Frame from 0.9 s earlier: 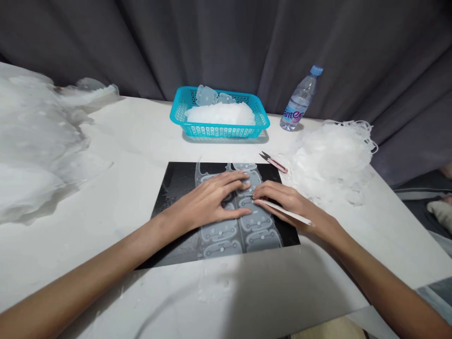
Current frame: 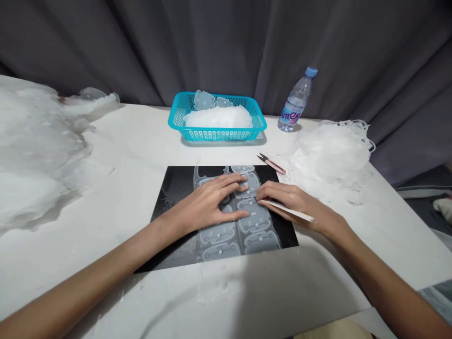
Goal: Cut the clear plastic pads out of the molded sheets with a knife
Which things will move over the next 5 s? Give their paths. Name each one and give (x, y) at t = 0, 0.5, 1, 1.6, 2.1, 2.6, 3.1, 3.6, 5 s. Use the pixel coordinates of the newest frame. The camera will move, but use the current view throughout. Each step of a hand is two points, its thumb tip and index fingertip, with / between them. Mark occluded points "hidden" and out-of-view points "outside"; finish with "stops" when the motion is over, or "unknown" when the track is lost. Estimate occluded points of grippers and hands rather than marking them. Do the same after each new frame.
white craft knife: (287, 210) (285, 209) (279, 214) (290, 192) (297, 187) (280, 201) (269, 199) (286, 195) (291, 205)
left hand: (247, 217)/(248, 189) (248, 217)/(249, 189) (249, 208)/(245, 172) (241, 179)/(229, 185) (248, 185)/(250, 189) (251, 186)/(250, 191) (254, 196)/(256, 198) (247, 190)/(251, 193) (248, 196)/(250, 202)
right hand: (264, 204)/(257, 207) (261, 205)/(255, 207) (253, 206)/(241, 199) (258, 182)/(249, 180) (282, 167)/(268, 179) (258, 190)/(254, 194) (262, 188)/(261, 192) (259, 187)/(257, 191) (267, 189)/(269, 189)

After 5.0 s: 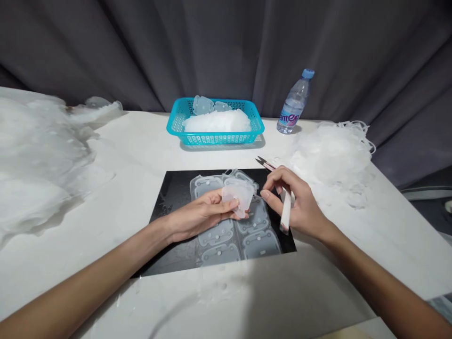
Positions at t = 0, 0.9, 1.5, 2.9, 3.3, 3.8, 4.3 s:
white craft knife: (286, 211) (283, 222) (281, 219) (279, 218) (289, 204) (276, 208) (280, 205)
left hand: (242, 201)/(246, 208) (247, 217)/(249, 204) (250, 217)/(250, 205) (249, 218)/(250, 204) (247, 217)/(245, 207) (247, 215)/(248, 202) (245, 197)/(246, 202)
right hand: (262, 195)/(264, 194) (252, 214)/(253, 218) (250, 216)/(255, 219) (248, 219)/(253, 217) (261, 193)/(264, 199) (251, 200)/(251, 187) (253, 199)/(253, 186)

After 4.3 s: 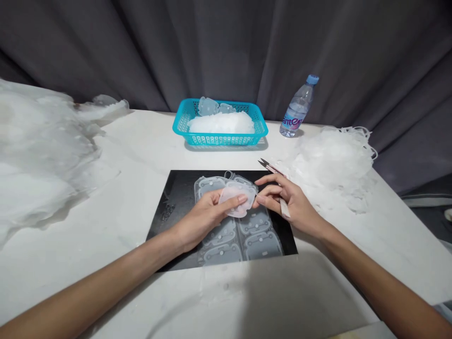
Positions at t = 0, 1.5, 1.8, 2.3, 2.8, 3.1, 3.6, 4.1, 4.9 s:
white craft knife: (284, 206) (246, 238) (251, 230) (262, 184) (283, 183) (270, 228) (266, 202) (269, 192) (274, 223)
clear molded sheet of pads: (237, 225) (224, 231) (231, 224) (236, 221) (238, 220) (234, 227) (237, 227) (238, 226) (238, 223)
clear plastic pad: (237, 199) (234, 208) (239, 193) (254, 182) (265, 175) (234, 202) (235, 206) (236, 208) (235, 197)
right hand: (257, 199)/(257, 187) (235, 219)/(227, 197) (247, 201)/(239, 200) (260, 172)/(257, 176) (274, 167)/(272, 172) (248, 198)/(244, 201) (245, 194)/(245, 200) (260, 176)/(256, 172) (251, 204)/(250, 201)

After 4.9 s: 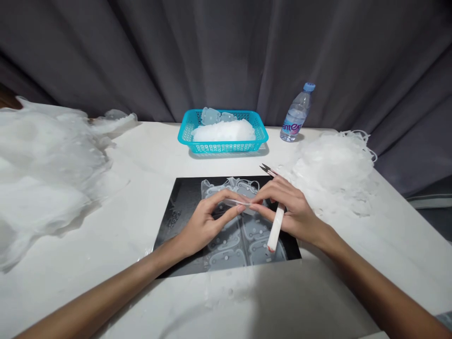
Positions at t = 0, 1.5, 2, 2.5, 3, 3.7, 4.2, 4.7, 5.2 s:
white craft knife: (276, 227) (262, 220) (257, 205) (269, 206) (276, 210) (248, 229) (245, 231) (258, 230) (249, 231)
clear plastic pad: (239, 202) (225, 189) hidden hidden hidden hidden hidden hidden hidden
left hand: (243, 208)/(248, 207) (232, 180)/(230, 181) (207, 177)/(206, 162) (220, 229)/(224, 204) (222, 230)/(223, 204) stops
right hand: (253, 209)/(253, 206) (250, 200)/(251, 195) (253, 192)/(255, 195) (253, 188)/(253, 188) (260, 189)/(249, 184) (224, 222)/(216, 222) (222, 224)/(218, 225) (232, 222)/(227, 224) (228, 224)/(221, 224)

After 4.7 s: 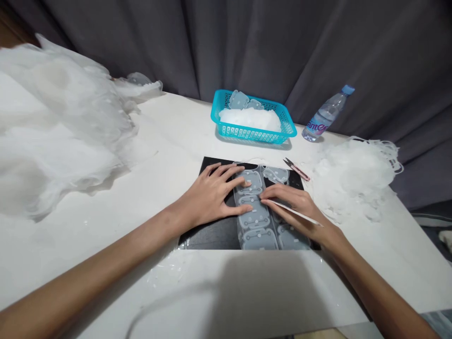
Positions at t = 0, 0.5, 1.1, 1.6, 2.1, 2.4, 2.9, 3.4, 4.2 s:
white craft knife: (293, 212) (283, 212) (276, 215) (284, 221) (296, 204) (306, 222) (280, 208) (273, 210) (280, 211)
clear plastic pad: (249, 183) (249, 183) (249, 183) (246, 181) (254, 174) (243, 185) (246, 182) (245, 188) (249, 185)
left hand: (251, 209)/(247, 183) (250, 208)/(247, 183) (251, 208)/(248, 183) (252, 194)/(237, 205) (247, 179)/(238, 193) (253, 182)/(254, 185) (253, 184)/(257, 181) (259, 192)/(257, 189) (261, 191)/(259, 189)
right hand: (266, 202)/(260, 203) (261, 203)/(254, 203) (255, 202)/(247, 196) (259, 192)/(250, 188) (268, 186)/(259, 182) (271, 203)/(254, 194) (261, 192)/(261, 193) (260, 194)/(261, 195) (265, 194)/(267, 195)

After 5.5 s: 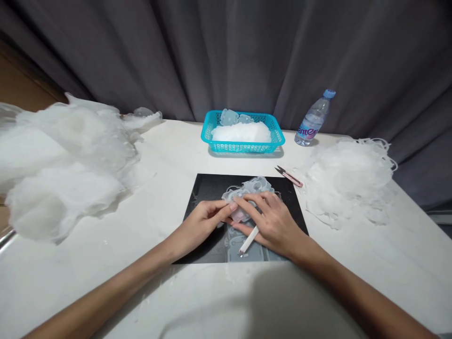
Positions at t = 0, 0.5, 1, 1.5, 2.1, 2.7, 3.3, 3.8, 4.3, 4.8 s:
white craft knife: (250, 239) (251, 236) (268, 208) (269, 219) (264, 229) (264, 208) (271, 225) (268, 210) (287, 229) (322, 197)
clear plastic pad: (240, 210) (240, 205) (254, 195) (255, 189) (243, 217) (246, 216) (245, 219) (253, 224) (248, 207) (291, 171)
left hand: (241, 207)/(239, 227) (234, 207)/(229, 209) (235, 209)/(230, 219) (229, 193)/(224, 201) (244, 211)/(242, 193) (248, 228)/(250, 216) (248, 210)/(245, 215) (248, 226)/(245, 234) (238, 207)/(241, 207) (253, 237)/(257, 209)
right hand: (237, 224)/(234, 202) (246, 210)/(238, 202) (262, 189)/(257, 192) (257, 195)/(254, 193) (251, 207)/(244, 192) (257, 195)/(258, 202) (256, 210)/(250, 208) (261, 194)/(256, 197) (265, 209)/(259, 207) (312, 171)/(310, 171)

